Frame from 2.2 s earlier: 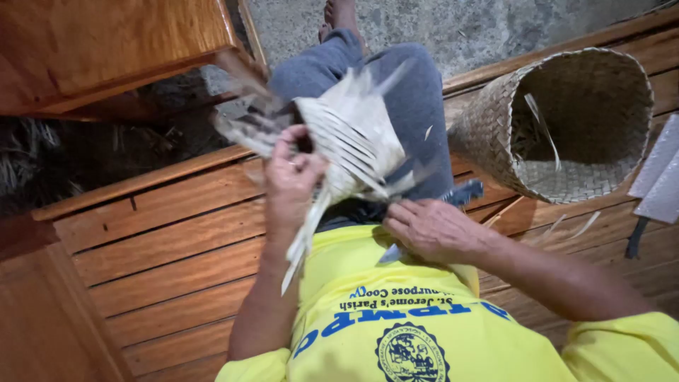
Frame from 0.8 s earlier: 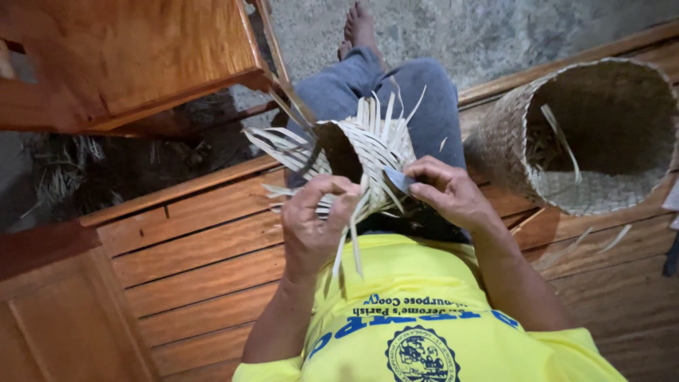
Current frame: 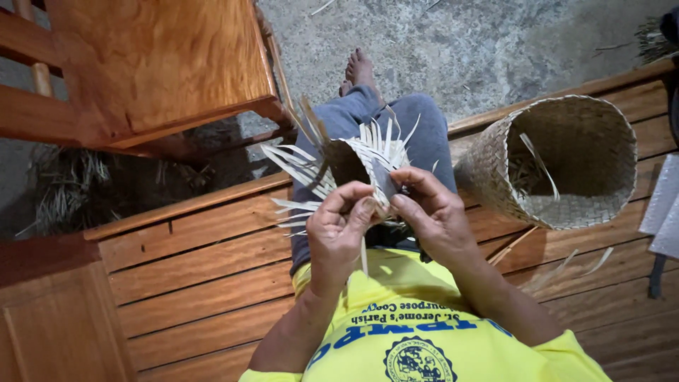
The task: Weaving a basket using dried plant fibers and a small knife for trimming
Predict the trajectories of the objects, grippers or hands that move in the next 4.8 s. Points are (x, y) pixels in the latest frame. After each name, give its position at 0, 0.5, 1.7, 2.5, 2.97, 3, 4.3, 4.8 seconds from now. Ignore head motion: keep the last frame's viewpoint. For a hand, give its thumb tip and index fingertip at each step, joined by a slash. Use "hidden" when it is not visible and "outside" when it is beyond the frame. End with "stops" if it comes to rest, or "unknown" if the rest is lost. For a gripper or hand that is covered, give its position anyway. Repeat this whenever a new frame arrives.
small half-woven basket: (366, 170) (365, 166) (366, 168) (366, 164) (377, 172) (378, 172) (376, 181) (375, 182)
small knife with dark handle: (401, 207) (389, 201) (388, 200) (394, 208) (627, 185) (626, 186) (422, 226) (422, 227)
left hand: (370, 201)/(371, 190) (374, 197)/(352, 177) (383, 214)/(385, 211) (367, 205)/(380, 200) (362, 202)/(364, 196) (360, 201)/(363, 193) (360, 208)/(360, 212) (359, 215)/(358, 214)
right hand: (394, 203)/(393, 176) (375, 209)/(380, 181) (381, 202)/(382, 184) (383, 211)/(390, 190) (599, 176)/(629, 161) (596, 175)/(628, 162) (391, 226)/(380, 206) (392, 229)/(378, 207)

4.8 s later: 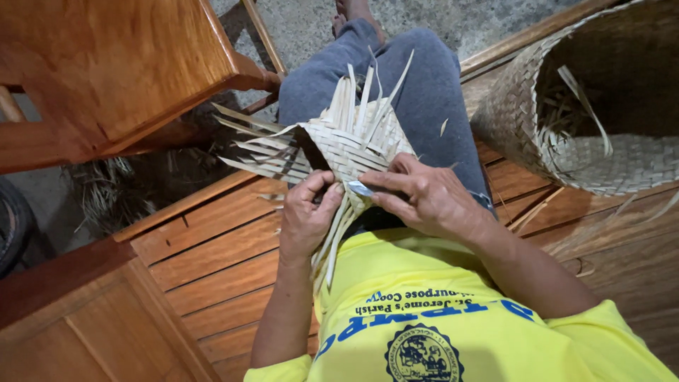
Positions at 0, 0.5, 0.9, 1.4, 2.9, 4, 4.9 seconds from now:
small knife with dark handle: (414, 194) (406, 190) stops
left hand: (342, 190)/(341, 187) (341, 191)/(344, 194) (327, 194)/(322, 178) (326, 203)/(331, 198) (342, 193)/(335, 191) stops
right hand: (378, 202)/(360, 178) (376, 200)/(362, 184) (368, 204)/(357, 185) (367, 203)/(357, 185) (367, 201)/(357, 185) (366, 195)/(356, 177) (363, 194)/(359, 180)

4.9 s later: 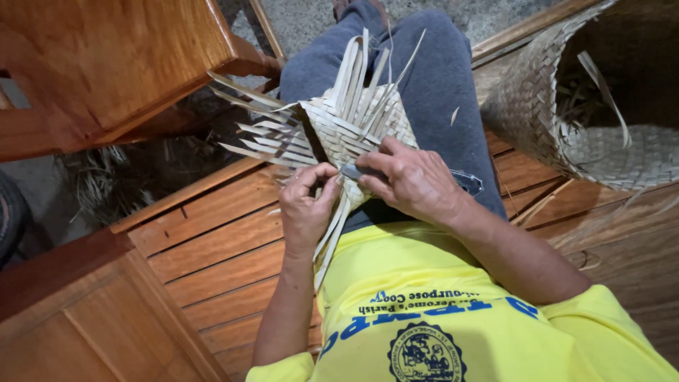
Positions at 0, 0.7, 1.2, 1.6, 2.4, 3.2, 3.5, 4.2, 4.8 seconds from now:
small knife with dark handle: (405, 178) (403, 174) (403, 173) (403, 172) (406, 174) (401, 171) (401, 169) (400, 165) (400, 162)
left hand: (342, 179)/(337, 173) (313, 189)/(332, 176) (319, 190)/(328, 188) (325, 175)/(320, 179) (328, 171)/(324, 173) (333, 166)/(331, 165) (330, 174)/(324, 171) (324, 166)/(320, 169) (337, 164)/(334, 164)
right hand: (364, 182)/(360, 167) (367, 182)/(360, 164) (368, 183)/(361, 166) (369, 182)/(361, 165) (372, 183)/(358, 164) (375, 186)/(364, 162) (379, 184)/(373, 162) stops

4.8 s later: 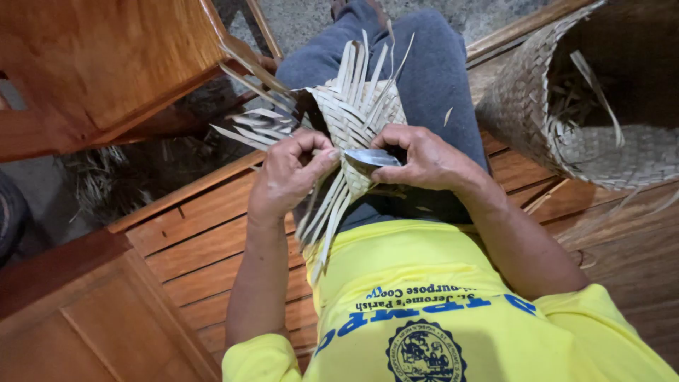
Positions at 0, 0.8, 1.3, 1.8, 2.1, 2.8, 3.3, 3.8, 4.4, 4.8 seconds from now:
small half-woven basket: (348, 120) (345, 120) (347, 123) (350, 125) (340, 129) (333, 132) (336, 135) (342, 143) (347, 137) (358, 141)
small knife with dark handle: (398, 159) (397, 157) (404, 159) (404, 170) (391, 165) (394, 171) (406, 183) (426, 214) (410, 209) (436, 192)
left hand: (336, 159)/(332, 160) (335, 161)/(330, 157) (345, 159)/(337, 133) (345, 159)/(340, 136) (347, 161)/(334, 152) (347, 175)/(341, 170) (339, 182)/(311, 148) (336, 183)/(321, 168) (328, 160)/(319, 153) (341, 173)/(317, 156)
right hand: (377, 180)/(375, 160) (377, 178)/(373, 159) (368, 171)/(379, 146) (357, 172)/(353, 161) (352, 173)/(342, 164) (367, 173)/(344, 170) (374, 199)/(360, 187) (394, 230)/(377, 219) (369, 238)/(364, 170) (388, 191)/(379, 182)

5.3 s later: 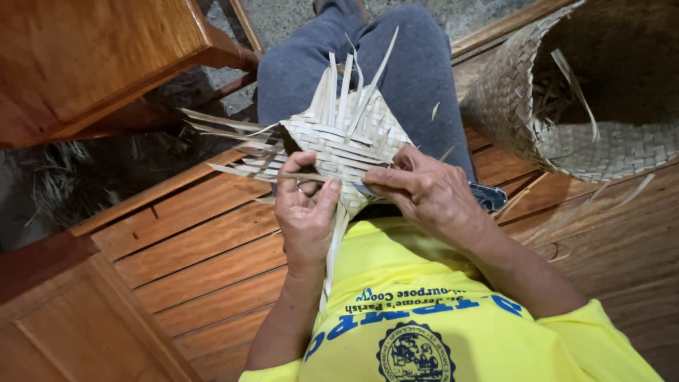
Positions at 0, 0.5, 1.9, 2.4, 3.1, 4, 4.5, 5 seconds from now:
small knife with dark handle: (430, 194) (420, 190) (418, 190) (401, 182) (403, 172) (433, 186) (416, 184) (413, 182)
left hand: (337, 180)/(306, 156) (333, 175)/(301, 151) (331, 188)/(309, 167) (343, 196)/(344, 201) (347, 190)/(348, 198) (339, 186)/(342, 205) (337, 182)/(340, 203) (338, 177)/(317, 162)
right hand: (378, 189)/(363, 178) (369, 193)/(358, 175) (372, 191)/(360, 173) (352, 193)/(358, 166) (363, 186)/(356, 157) (372, 193)/(373, 179) (363, 194)/(372, 181) (358, 192)/(372, 178)

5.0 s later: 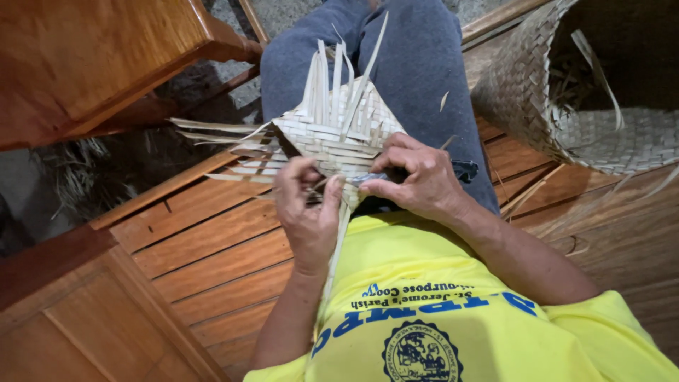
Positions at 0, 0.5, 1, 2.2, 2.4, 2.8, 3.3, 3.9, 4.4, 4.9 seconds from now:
small half-woven basket: (335, 138) (341, 138) (341, 134) (339, 133) (340, 132) (340, 129) stops
left hand: (337, 173)/(314, 158) (332, 189)/(338, 183) (334, 182)/(326, 184) (332, 186)/(326, 185) (332, 187)/(327, 187) (338, 180)/(327, 180) (350, 176)/(333, 174) (336, 172)/(324, 176) (344, 167)/(334, 171) (338, 169)/(329, 171)
right hand: (359, 186)/(373, 172) (361, 187)/(374, 172) (360, 186)/(372, 174) (358, 188)/(367, 174) (360, 188)/(366, 175) (365, 186)/(360, 172) (365, 186)/(359, 170) (366, 185)/(362, 171) (368, 183)/(363, 167) (371, 180)/(370, 159)

